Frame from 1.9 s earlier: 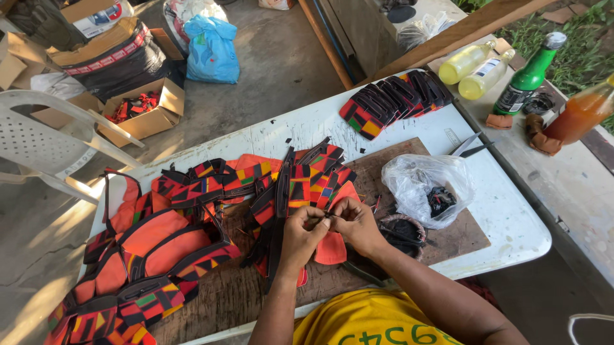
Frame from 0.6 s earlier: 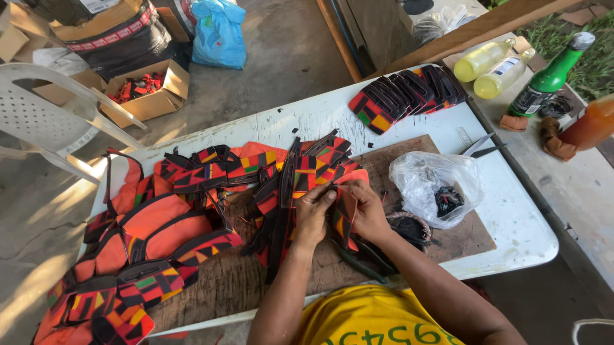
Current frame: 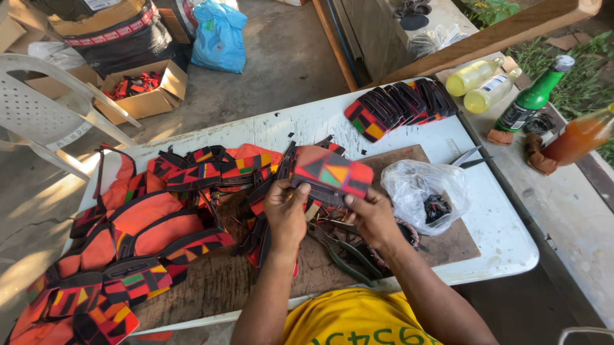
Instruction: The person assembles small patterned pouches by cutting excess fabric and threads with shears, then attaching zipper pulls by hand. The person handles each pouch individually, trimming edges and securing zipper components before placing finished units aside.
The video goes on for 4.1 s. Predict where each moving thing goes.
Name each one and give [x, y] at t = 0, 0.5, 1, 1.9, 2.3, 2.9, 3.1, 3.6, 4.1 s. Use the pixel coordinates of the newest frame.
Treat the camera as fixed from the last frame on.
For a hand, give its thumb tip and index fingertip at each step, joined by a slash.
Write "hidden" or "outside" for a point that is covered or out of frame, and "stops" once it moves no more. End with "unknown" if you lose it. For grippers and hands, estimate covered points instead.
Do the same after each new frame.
patterned zipper pouch with green and yellow triangles: [332, 176] [311, 173] [340, 174] [295, 159] [283, 161] [296, 196] [301, 196] [298, 208] [309, 230]
green-handled pliers: [342, 253] [342, 253] [342, 253] [342, 253] [326, 243] [368, 194] [351, 187] [346, 196] [352, 218]
left hand: [303, 186]/[297, 182] [285, 190]/[283, 188] [320, 175]/[315, 169] [253, 149]/[247, 154] [241, 150]/[237, 157] [291, 193]/[285, 181] [297, 196]/[289, 177] [303, 207]/[302, 182] [314, 234]/[318, 204]
right hand: [347, 194]/[345, 186] [340, 201]/[342, 191] [339, 198]/[329, 198] [369, 192]/[365, 185] [348, 274]/[352, 243] [385, 218]/[396, 214] [382, 206]/[370, 183] [385, 207]/[367, 188] [378, 222]/[371, 210]

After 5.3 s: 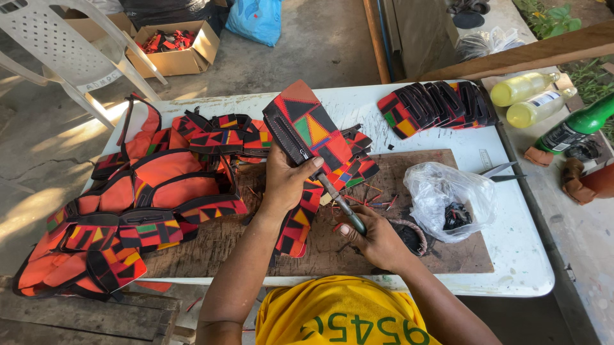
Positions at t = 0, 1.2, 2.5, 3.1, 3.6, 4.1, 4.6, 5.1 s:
patterned zipper pouch with green and yellow triangles: [306, 129] [314, 173] [339, 199] [329, 198] [334, 198] [335, 202] [324, 185] [343, 168]
green-handled pliers: [341, 202] [347, 249] stops
large shears with cloth-wrapped handle: [398, 234] [408, 237] [395, 208] [394, 204] [390, 207] [387, 207] [418, 174] [435, 166]
left hand: [321, 158]/[306, 131] [309, 165]/[307, 152] [342, 202]/[342, 192] [337, 199]/[337, 190] [339, 204]/[338, 196] [338, 208]/[340, 195] [316, 160]/[314, 157] [367, 233]/[366, 217]
right hand: [342, 230]/[341, 222] [402, 240]/[409, 237] [406, 218]/[407, 197] [385, 229]/[406, 203] [380, 222]/[402, 204] [404, 217]/[404, 201] [383, 194]/[394, 198] [368, 191]/[379, 176]

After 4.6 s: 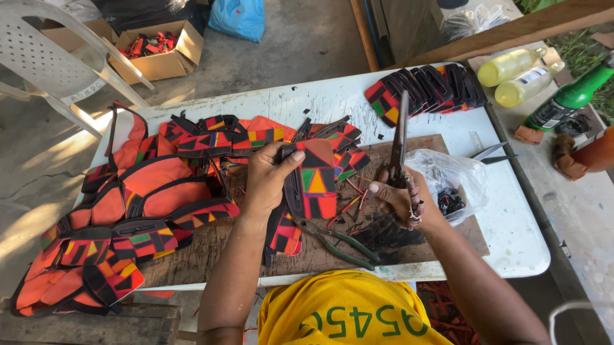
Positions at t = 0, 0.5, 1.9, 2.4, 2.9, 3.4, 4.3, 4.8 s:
patterned zipper pouch with green and yellow triangles: [311, 179] [328, 161] [318, 165] [293, 134] [298, 137] [308, 147] [313, 172] [313, 183]
large shears with cloth-wrapped handle: [399, 163] [406, 154] [389, 172] [357, 204] [354, 208] [355, 210] [357, 214] [355, 222]
left hand: [301, 155]/[299, 152] [355, 224]/[352, 209] [321, 169]/[321, 152] [310, 166]/[306, 140] [316, 166]/[314, 147] [322, 177]/[321, 156] [316, 162]/[309, 148] [316, 173]/[313, 155]
right hand: [371, 185]/[383, 188] [354, 183]/[364, 167] [349, 192]/[362, 184] [344, 215]/[349, 213] [338, 212]/[347, 216] [338, 216]/[345, 217] [338, 219]/[334, 207] [334, 220]/[332, 213]

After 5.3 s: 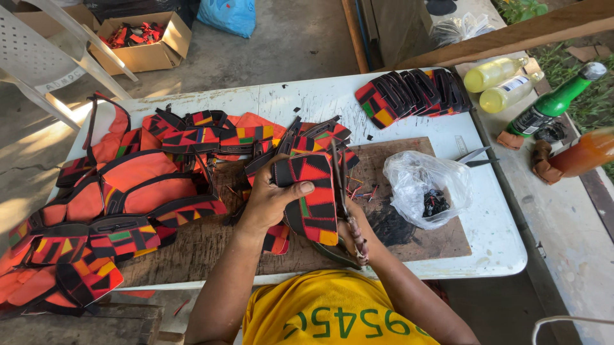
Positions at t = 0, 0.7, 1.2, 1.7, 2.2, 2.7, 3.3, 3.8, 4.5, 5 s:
patterned zipper pouch with green and yellow triangles: [309, 196] [308, 201] [319, 208] [318, 204] [313, 202] [310, 198] [327, 209] [359, 104] stops
patterned zipper pouch with yellow stripe: [275, 235] [275, 235] [275, 235] [275, 235] [275, 235] [275, 235] [275, 235] [274, 216] [276, 131] [334, 169]
large shears with cloth-wrapped handle: [345, 206] [351, 203] [387, 167] [377, 169] [373, 170] [367, 175] [376, 208] [376, 208] [382, 210] [398, 165]
left hand: [310, 183]/[306, 166] [313, 194]/[306, 180] [322, 199]/[318, 198] [307, 181]/[306, 173] [304, 180]/[303, 174] [299, 199]/[299, 190] [300, 198]/[301, 182] [269, 205]/[249, 191] [276, 166]/[272, 167] [323, 219]/[330, 210]
right hand: [327, 215]/[322, 200] [335, 210]/[336, 215] [347, 190]/[360, 182] [337, 193]/[350, 187] [333, 194]/[349, 187] [349, 198]/[363, 192] [355, 191]/[351, 179] [383, 153]/[385, 150] [390, 232]/[390, 219] [355, 187]/[356, 178]

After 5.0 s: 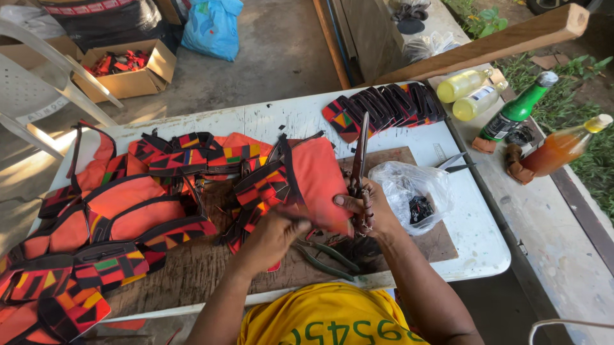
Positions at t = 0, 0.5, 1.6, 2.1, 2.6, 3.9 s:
patterned zipper pouch with yellow stripe: [315, 184] [309, 159] [302, 164] [305, 174] [315, 167] [320, 165]
large shears with cloth-wrapped handle: [359, 178] [334, 163] [311, 179] [315, 184] [331, 176] [331, 179]
left hand: [308, 233]/[314, 224] [300, 186]/[302, 170] [295, 189]/[291, 173] [294, 168]/[289, 167] [309, 180]/[303, 165] [311, 183]/[312, 174]
right hand: [338, 200]/[339, 190] [342, 180]/[339, 175] [315, 195]/[317, 184] [322, 207]/[327, 188] [327, 198]/[335, 187] [330, 197]/[336, 180]

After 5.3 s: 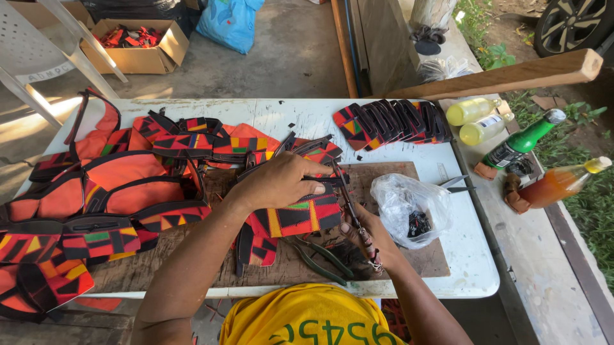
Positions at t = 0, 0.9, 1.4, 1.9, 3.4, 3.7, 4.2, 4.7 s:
patterned zipper pouch with yellow stripe: [296, 206] [292, 214] [296, 201] [304, 193] [298, 234] [303, 240] [306, 249] [319, 233]
large shears with cloth-wrapped handle: [354, 216] [367, 199] [396, 192] [380, 208] [377, 236] stops
small black zipper pull: hidden hidden hidden hidden hidden [421, 206] [422, 211] [391, 197]
left hand: [322, 191]/[328, 172] [318, 190]/[317, 156] [315, 188]/[305, 171] [313, 205]/[311, 208] [323, 214]/[313, 203] [313, 215]/[313, 206] [317, 220]/[314, 219] [324, 209]/[324, 207]
right hand: [340, 226]/[348, 223] [377, 209]/[384, 198] [388, 198]/[402, 201] [399, 221]/[400, 200] [424, 213]/[429, 211] [423, 207]/[424, 204] [424, 214]/[425, 210] [395, 199]/[397, 191]

